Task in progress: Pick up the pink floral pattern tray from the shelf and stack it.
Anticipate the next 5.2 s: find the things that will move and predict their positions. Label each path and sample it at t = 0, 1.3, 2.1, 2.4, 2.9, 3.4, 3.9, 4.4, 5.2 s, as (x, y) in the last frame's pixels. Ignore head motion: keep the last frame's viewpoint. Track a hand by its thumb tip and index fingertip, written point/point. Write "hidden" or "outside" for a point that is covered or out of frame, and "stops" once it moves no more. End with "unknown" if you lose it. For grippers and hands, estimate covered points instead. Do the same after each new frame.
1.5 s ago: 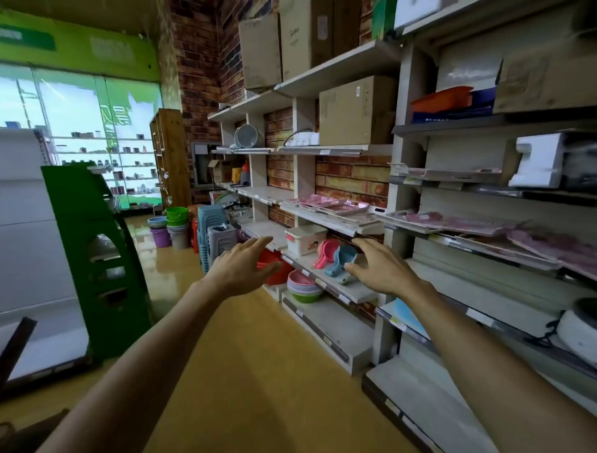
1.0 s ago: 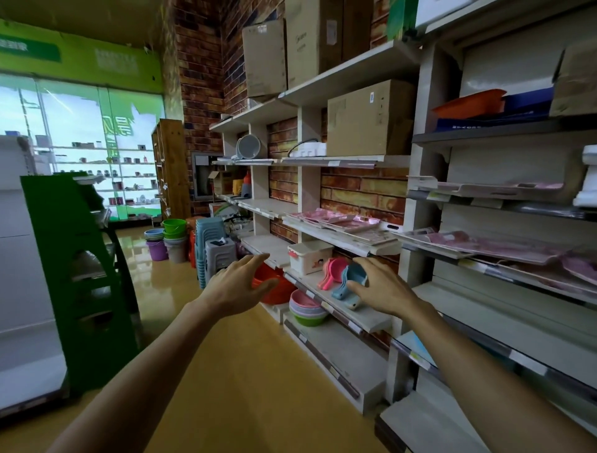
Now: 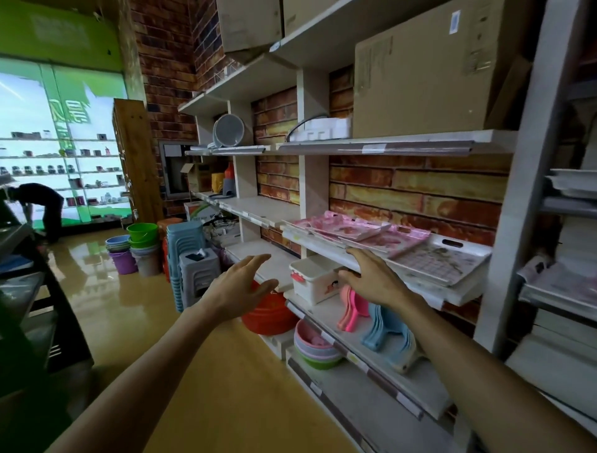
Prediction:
pink floral tray: (350, 229) (350, 229) (350, 229) (348, 231) (346, 211) (341, 190) (345, 208) (321, 209) (314, 220)
left hand: (277, 280)/(271, 251) (281, 212)/(283, 205) (318, 217)/(318, 218) (324, 220)/(320, 218) (323, 202)/(322, 204) (316, 196)/(318, 195) (301, 186)/(310, 196) (304, 207)/(305, 206) (301, 216)/(298, 216)
right hand: (342, 270)/(348, 247) (306, 216)/(312, 210) (334, 204)/(341, 201) (337, 204)/(344, 201) (339, 197)/(343, 196) (345, 191)/(347, 194) (352, 204)/(351, 207) (336, 204)/(339, 205) (332, 222)/(335, 222)

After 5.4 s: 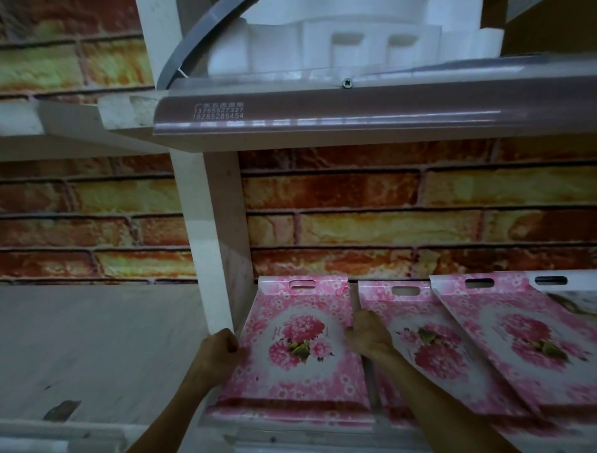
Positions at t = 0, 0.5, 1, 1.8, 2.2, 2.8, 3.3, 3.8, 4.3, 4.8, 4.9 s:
pink floral tray: (536, 343) (536, 343) (536, 343) (534, 340) (497, 310) (395, 281) (315, 320) (307, 340) (304, 343) (311, 343) (311, 343)
left hand: (245, 346)/(236, 351) (262, 324)/(260, 322) (376, 320)/(380, 324) (499, 349)/(502, 346) (449, 308)/(454, 298) (340, 281)/(338, 273) (256, 333)/(262, 327) (248, 343)/(254, 343) (244, 339)/(246, 348) (320, 324)/(326, 328) (338, 328)/(346, 329)
right hand: (348, 328)/(354, 289) (362, 310)/(360, 318) (474, 284)/(468, 286) outside/(589, 282) (576, 279)/(570, 279) (456, 270)/(454, 271) (369, 319)/(375, 323) (360, 332)/(366, 338) (354, 331)/(355, 326) (421, 314)/(414, 318) (447, 317)/(440, 319)

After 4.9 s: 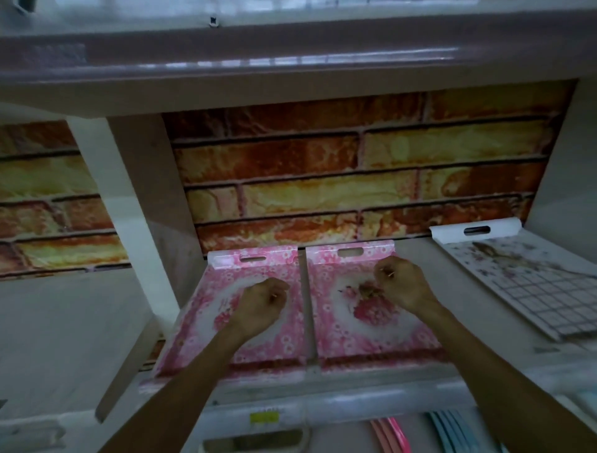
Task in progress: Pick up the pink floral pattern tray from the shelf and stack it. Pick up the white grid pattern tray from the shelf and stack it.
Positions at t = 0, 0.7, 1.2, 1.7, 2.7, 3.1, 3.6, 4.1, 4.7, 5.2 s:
pink floral tray: (369, 304) (375, 295) (388, 272) (358, 260) (248, 295) (251, 306) (253, 311) (244, 298) stops
left hand: (278, 293)/(287, 293) (304, 283)/(311, 295) (322, 277)/(317, 274) (303, 270)/(308, 268) (183, 304)/(181, 301) (186, 313)/(186, 311) (189, 308)/(189, 293) (285, 275)/(294, 268) (449, 291)/(458, 288) (507, 293)/(516, 298)
right hand: (379, 272)/(375, 274) (421, 281)/(417, 289) (447, 258)/(446, 271) (423, 255)/(417, 258) (293, 281)/(298, 290) (294, 293)/(299, 296) (300, 292)/(304, 301) (399, 268)/(401, 280) outside outside

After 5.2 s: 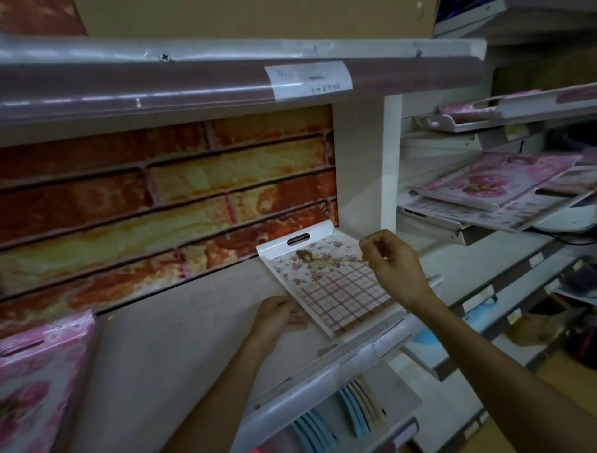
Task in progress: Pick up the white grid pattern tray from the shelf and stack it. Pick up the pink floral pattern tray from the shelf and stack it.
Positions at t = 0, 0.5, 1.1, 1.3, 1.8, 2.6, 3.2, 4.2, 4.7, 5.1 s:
white grid pattern tray: (336, 280) (335, 273) (307, 293) (294, 301) (272, 319) (512, 319) stops
large pink floral tray: (532, 104) (532, 104) (532, 104) (532, 104) (532, 104) (532, 104) (532, 104) (525, 110) (534, 108) (549, 118)
left hand: (295, 304)/(304, 306) (309, 285)/(310, 282) (258, 302)/(255, 294) (241, 315)/(239, 304) (209, 346)/(204, 343) (255, 294)/(261, 300) (440, 223)/(453, 226) (537, 106)/(535, 120) (531, 98)/(534, 119) (571, 93)/(570, 96)
right hand: (364, 241)/(363, 248) (372, 230)/(369, 236) (344, 267)/(354, 273) (334, 277)/(342, 279) (310, 287)/(317, 287) (331, 231)/(331, 238) (570, 145)/(559, 155) outside outside outside

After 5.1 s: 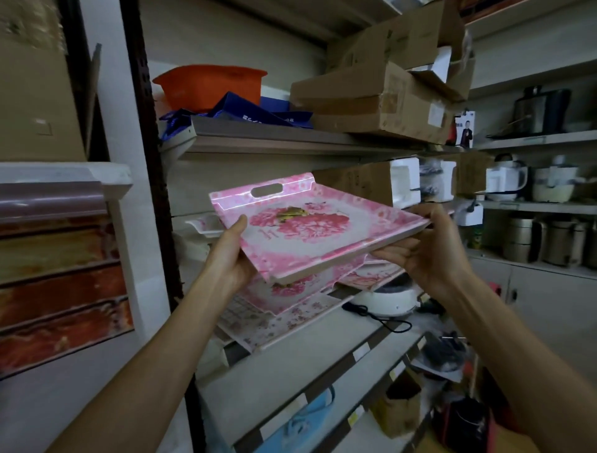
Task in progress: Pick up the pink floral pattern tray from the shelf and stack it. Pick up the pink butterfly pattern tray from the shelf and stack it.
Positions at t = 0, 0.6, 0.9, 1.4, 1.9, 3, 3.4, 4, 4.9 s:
large pink floral tray: (308, 226) (307, 317) (280, 408) outside outside outside outside outside outside
left hand: (251, 219)/(265, 219) (207, 302)/(207, 280) (152, 397)/(150, 360) outside outside outside outside outside (168, 324)/(182, 320)
right hand: (411, 211)/(387, 223) (455, 259)/(399, 279) (370, 317)/(347, 326) (235, 381)/(220, 396) (3, 414)/outside outside outside outside (270, 237)/(265, 222)

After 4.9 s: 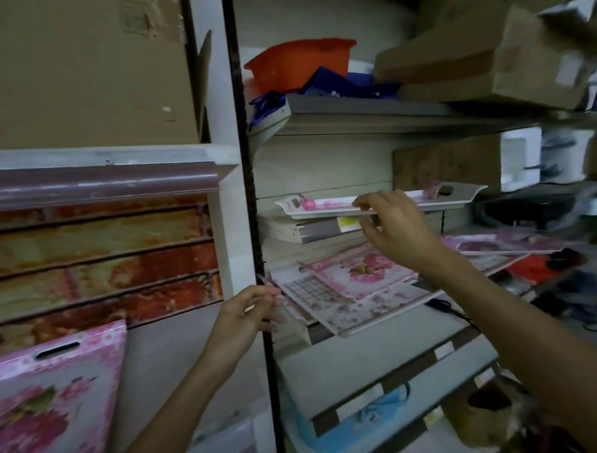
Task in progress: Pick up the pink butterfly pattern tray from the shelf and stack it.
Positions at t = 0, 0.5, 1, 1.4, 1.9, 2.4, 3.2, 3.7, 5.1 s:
white tray with pink orchids and butterfly: (378, 202) (366, 202) (367, 205) (361, 241) (353, 284) (335, 357) (204, 389) (117, 377) (94, 428)
left hand: (267, 298)/(278, 296) (310, 271)/(321, 266) (363, 242)/(365, 244) (369, 267)/(368, 247) (316, 296)/(316, 286) (275, 319)/(281, 313) (40, 363)/(63, 356) outside outside
right hand: (364, 219)/(358, 204) (408, 210)/(385, 192) (421, 237)/(409, 215) (441, 292)/(418, 266) (400, 356)/(404, 293) (434, 313)/(420, 324) (239, 347)/(227, 348) (123, 334)/(121, 348) (103, 390)/(97, 390)

